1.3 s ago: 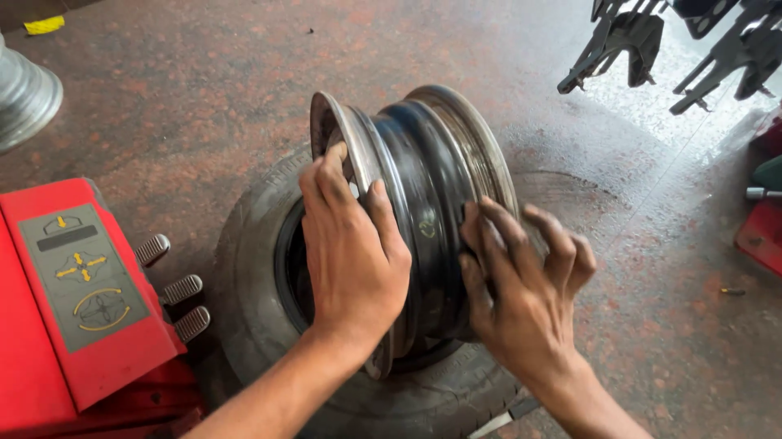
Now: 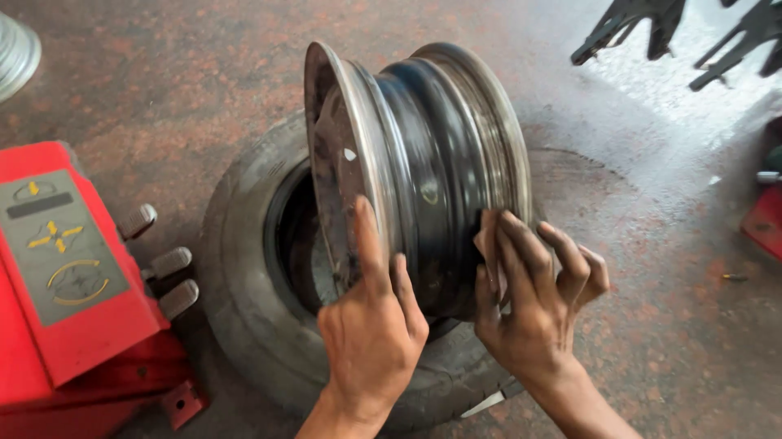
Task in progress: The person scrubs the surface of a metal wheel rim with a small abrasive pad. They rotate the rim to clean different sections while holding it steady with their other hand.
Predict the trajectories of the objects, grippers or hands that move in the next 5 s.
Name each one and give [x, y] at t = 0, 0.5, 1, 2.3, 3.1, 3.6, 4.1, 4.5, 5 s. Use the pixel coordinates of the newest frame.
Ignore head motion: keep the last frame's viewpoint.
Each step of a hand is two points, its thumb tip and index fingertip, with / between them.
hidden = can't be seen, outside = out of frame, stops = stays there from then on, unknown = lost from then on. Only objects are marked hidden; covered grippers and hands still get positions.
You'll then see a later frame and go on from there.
black steel wheel rim: [418, 189] [420, 210] [416, 217] [405, 201] [402, 201] [397, 199] [405, 206] [402, 199] [409, 208]
small brown abrasive pad: [484, 238] [532, 173] [506, 160] [500, 112] [503, 155] [503, 134] [486, 85] [501, 102] [497, 87]
left hand: [403, 254]/[353, 196] [406, 151]/[356, 99] [406, 117]/[388, 65] [408, 119]/[384, 49] [413, 122]/[379, 48] [410, 121]/[376, 49] [418, 117]/[379, 51] stops
right hand: [490, 267]/[505, 228] [515, 182]/[539, 157] [498, 161]/[525, 172] [486, 127]/[527, 127] [491, 152]/[533, 160] [484, 123]/[516, 132] [480, 101]/[505, 101] [486, 97]/[512, 99] [490, 98]/[511, 103]

